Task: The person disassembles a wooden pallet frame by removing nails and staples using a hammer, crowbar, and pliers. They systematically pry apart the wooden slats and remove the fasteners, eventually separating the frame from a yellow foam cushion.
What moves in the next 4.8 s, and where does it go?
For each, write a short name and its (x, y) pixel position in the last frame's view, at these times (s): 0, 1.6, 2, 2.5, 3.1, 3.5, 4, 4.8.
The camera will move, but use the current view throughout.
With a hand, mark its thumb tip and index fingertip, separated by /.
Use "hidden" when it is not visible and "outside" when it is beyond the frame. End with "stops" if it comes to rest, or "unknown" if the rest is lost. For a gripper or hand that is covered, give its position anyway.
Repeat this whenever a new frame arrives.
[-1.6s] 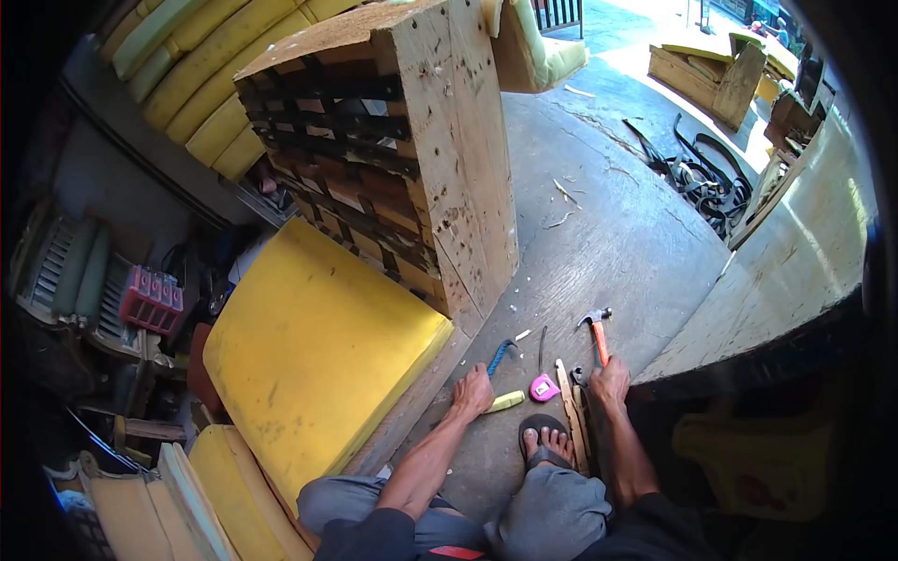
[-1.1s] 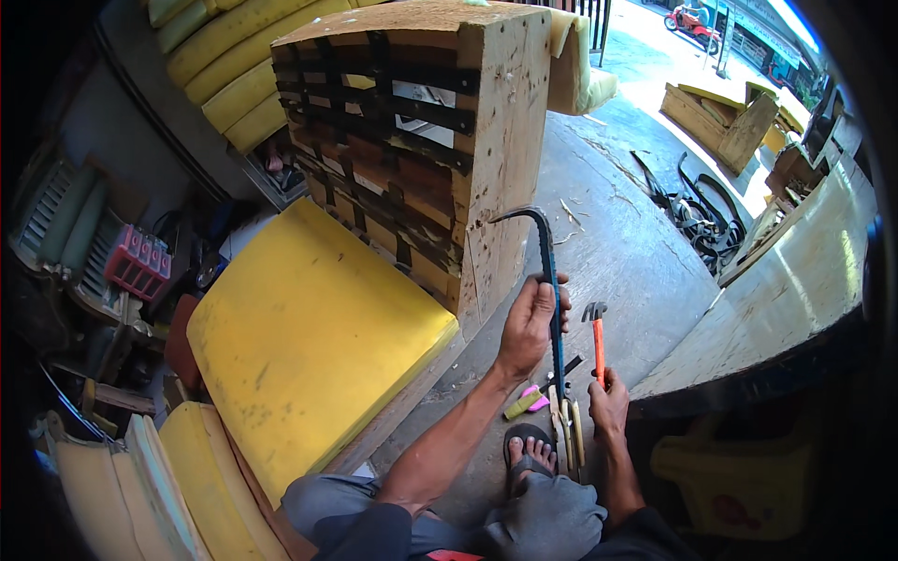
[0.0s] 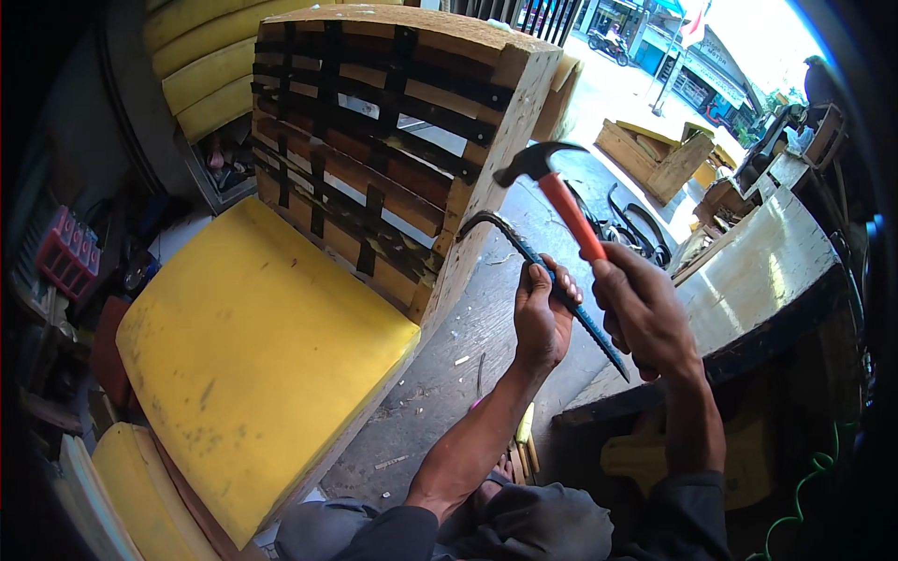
blue crowbar: (551, 276) (556, 295) (536, 284) (629, 292) (673, 347) (629, 349) (390, 412) (272, 483)
orange-handled claw hammer: (579, 229) (560, 450) (560, 450) (560, 450) (560, 450) (548, 452) (537, 453) (464, 367)
left hand: (535, 261)/(552, 260) (521, 258)/(541, 257) (529, 2)/outside (537, 32)/(519, 30) (560, 73)/(545, 57) (586, 306)/(580, 237) (384, 380)/(395, 419) (241, 450)/(271, 485)
right hand: (599, 264)/(591, 260) (645, 356)/(626, 357) (660, 366)/(622, 392) (757, 302)/(712, 315) (799, 353)/(753, 360) (669, 332)/(612, 347) (527, 457)/(545, 446) (468, 354)/(448, 362)

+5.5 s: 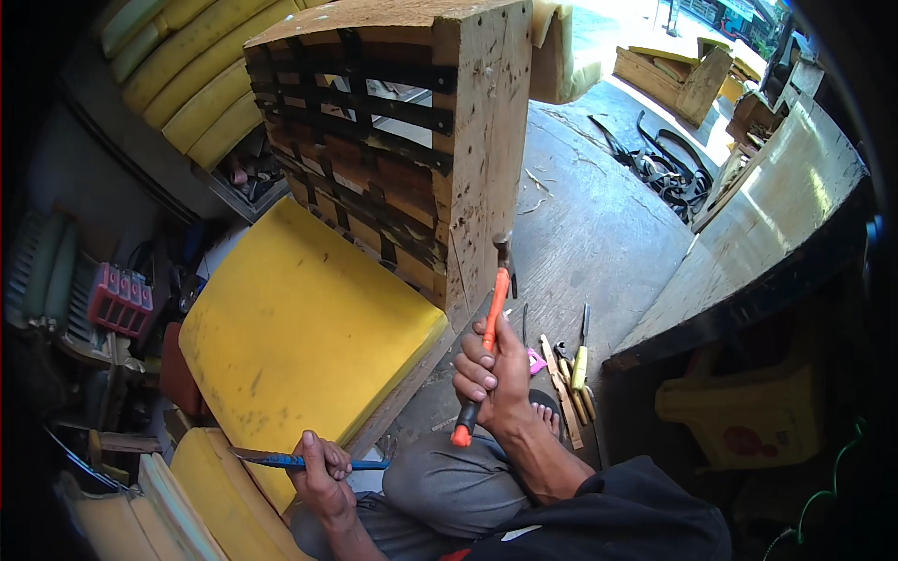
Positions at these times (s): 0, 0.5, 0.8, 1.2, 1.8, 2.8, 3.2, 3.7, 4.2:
blue crowbar: (316, 463) (333, 449) (342, 444) (437, 410) (574, 295) (571, 275) (573, 285) (570, 280) (568, 287)
orange-handled claw hammer: (490, 330) (497, 320) (482, 324) (602, 362) (600, 388) (569, 403) (531, 331) (505, 331) (577, 409)
left hand: (296, 432)/(324, 460) (317, 419)/(344, 448) (326, 412)/(349, 444) (477, 403)/(467, 397) (669, 329)/(647, 321) (676, 303)/(660, 297) (666, 313)/(647, 306) (660, 317)/(642, 312) (661, 320)/(642, 312)
right hand: (502, 313)/(478, 323) (516, 306)/(483, 327) (498, 307)/(482, 333) (598, 369)/(604, 377) (597, 386)/(600, 392) (567, 355)/(573, 381) (549, 325)/(529, 337) (525, 320)/(519, 345) (561, 370)/(556, 386)

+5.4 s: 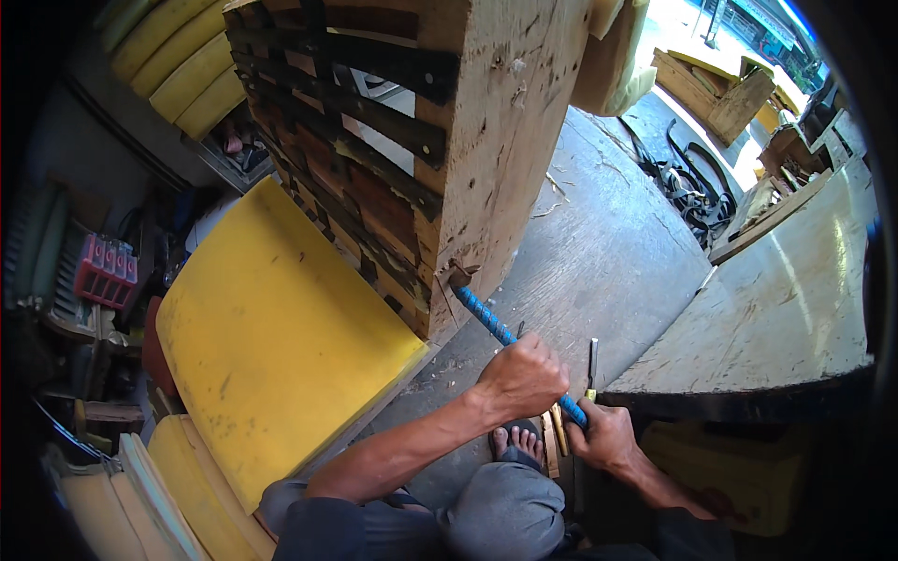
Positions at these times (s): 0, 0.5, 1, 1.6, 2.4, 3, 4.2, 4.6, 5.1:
blue crowbar: (511, 342) (450, 331) (519, 375) (563, 351) (572, 359) stops
orange-handled claw hammer: hidden (599, 435) (599, 435) (599, 435) (599, 435) (599, 435) hidden (604, 461) (560, 446)
yellow-handled chisel: (591, 390) (591, 390) (591, 390) (591, 390) (591, 390) (591, 390) (573, 411) (564, 403) (606, 260)
pincers with cream handles: (561, 428) (561, 428) (561, 428) (561, 428) (562, 398) (499, 395) (492, 428) stops
left hand: (556, 376)/(542, 377) (453, 360)/(444, 360) (535, 418)/(546, 409) (333, 391)/(318, 373) (301, 486)/(261, 448) outside (547, 438)/(565, 419) (589, 408)/(581, 385) (674, 272)/(650, 267)
right hand: (568, 421)/(580, 418) (436, 376)/(441, 373) (517, 422)/(518, 407) (568, 398)/(572, 399) (558, 418)/(559, 406) (496, 422)/(510, 391) (571, 440)/(584, 424) (595, 439)/(597, 436) (552, 442)/(567, 428)

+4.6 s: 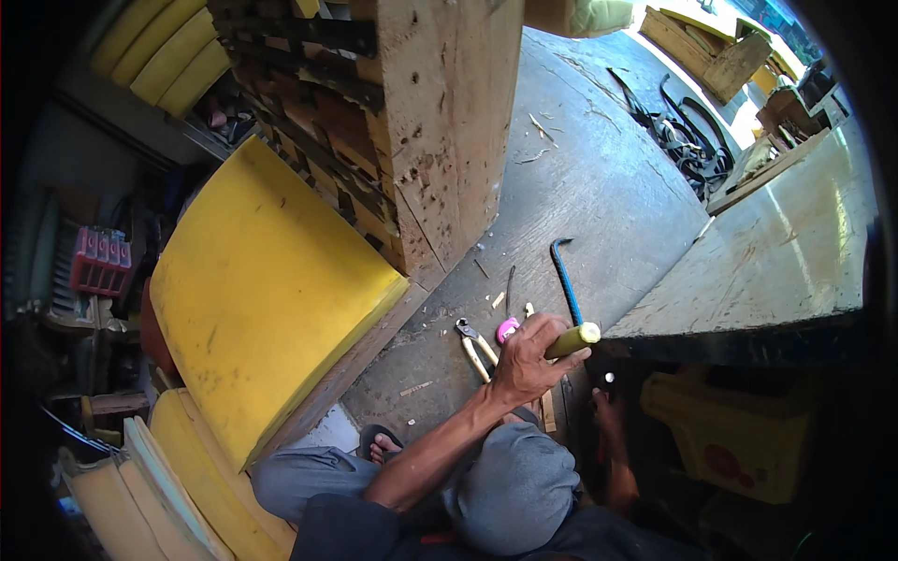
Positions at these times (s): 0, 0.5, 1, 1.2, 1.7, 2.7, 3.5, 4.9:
orange-handled claw hammer: (603, 414) (556, 396) (582, 398) (676, 393) (801, 372) hidden (778, 286) hidden
yellow-handled chisel: (554, 346) (581, 172) (551, 123) (573, 140) (557, 143) (519, 76) (580, 167) (546, 138)
left hand: (581, 353)/(572, 327) (653, 174)/(624, 167) (621, 103)/(587, 97) (635, 132)/(612, 127) (610, 137)/(605, 121) (558, 32)/(538, 44) (643, 177)/(639, 155) (601, 106)/(581, 103)
right hand: (593, 391)/(595, 388) (547, 393)/(563, 379) (581, 402)/(587, 371) (673, 387)/(689, 344) (781, 348)/(799, 275) unknown

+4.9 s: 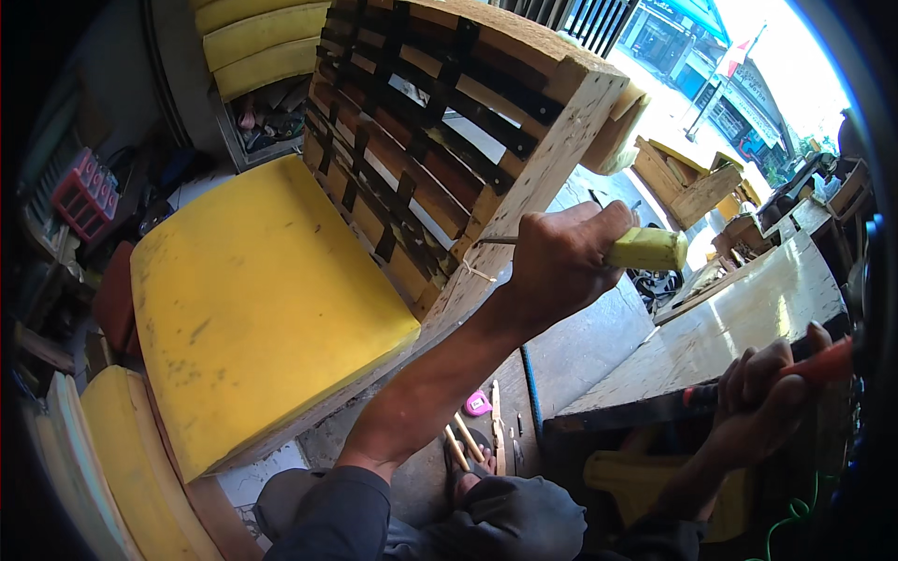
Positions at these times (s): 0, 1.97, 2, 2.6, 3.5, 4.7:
orange-handled claw hammer: (793, 376) (707, 331) (704, 337) (687, 347) (675, 330) (658, 294)
yellow-handled chisel: (582, 245) (570, 323) (572, 323) (575, 261) (568, 243) (550, 237)
left hand: (630, 234)/(625, 231) (609, 317)/(605, 315) (602, 324)/(599, 321) (608, 268)/(599, 266) (602, 248)/(593, 243) (576, 234)/(567, 228)
right hand: (777, 361)/(784, 310) (705, 320)/(688, 303) (708, 327)/(687, 310) (694, 339)/(676, 324) (683, 320)/(665, 308) (676, 273)/(655, 267)

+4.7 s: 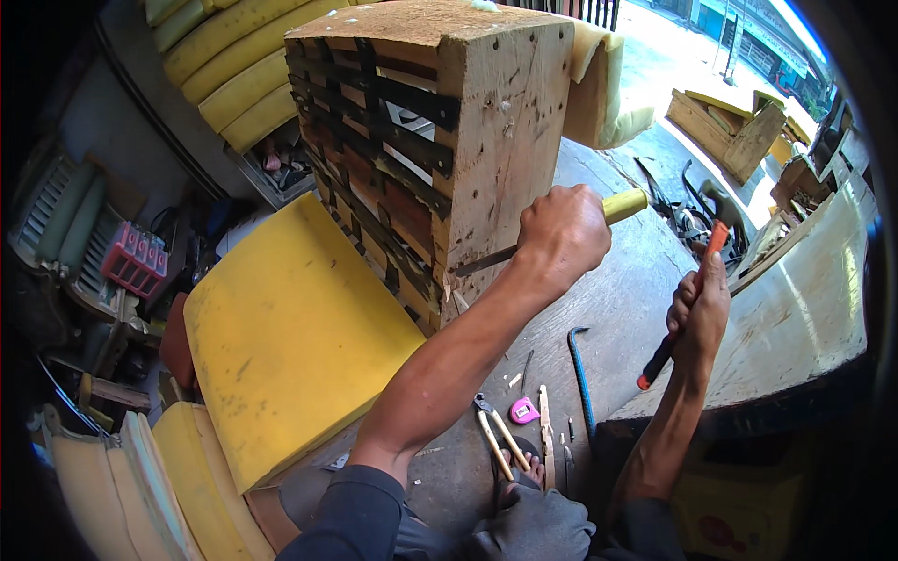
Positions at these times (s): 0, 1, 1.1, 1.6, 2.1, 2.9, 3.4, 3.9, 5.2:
orange-handled claw hammer: (697, 283) (585, 383) (580, 404) (586, 438) stops
yellow-handled chisel: (561, 231) (506, 344) (438, 331) (449, 335) (424, 318) (537, 416) (566, 412) stops
pincers with cream handles: (497, 433) (497, 433) (497, 433) (496, 425) (505, 421) (499, 312) (512, 318) (516, 311) (566, 490)
left hand: (589, 225)/(582, 217) (537, 338)/(543, 324) (469, 311)/(480, 290) (469, 326)/(488, 299) (442, 310)/(451, 292) (546, 436)/(550, 429) (496, 319)/(531, 305) (489, 284)/(517, 279) (496, 412)/(494, 415)
right hand: (718, 253)/(694, 247) (580, 387)/(587, 381) (574, 403)/(582, 398) (504, 454)/(517, 429) (504, 446)/(513, 417) (567, 351)/(553, 312) (553, 359)/(545, 309) (532, 340)/(542, 308) (574, 513)/(581, 501)

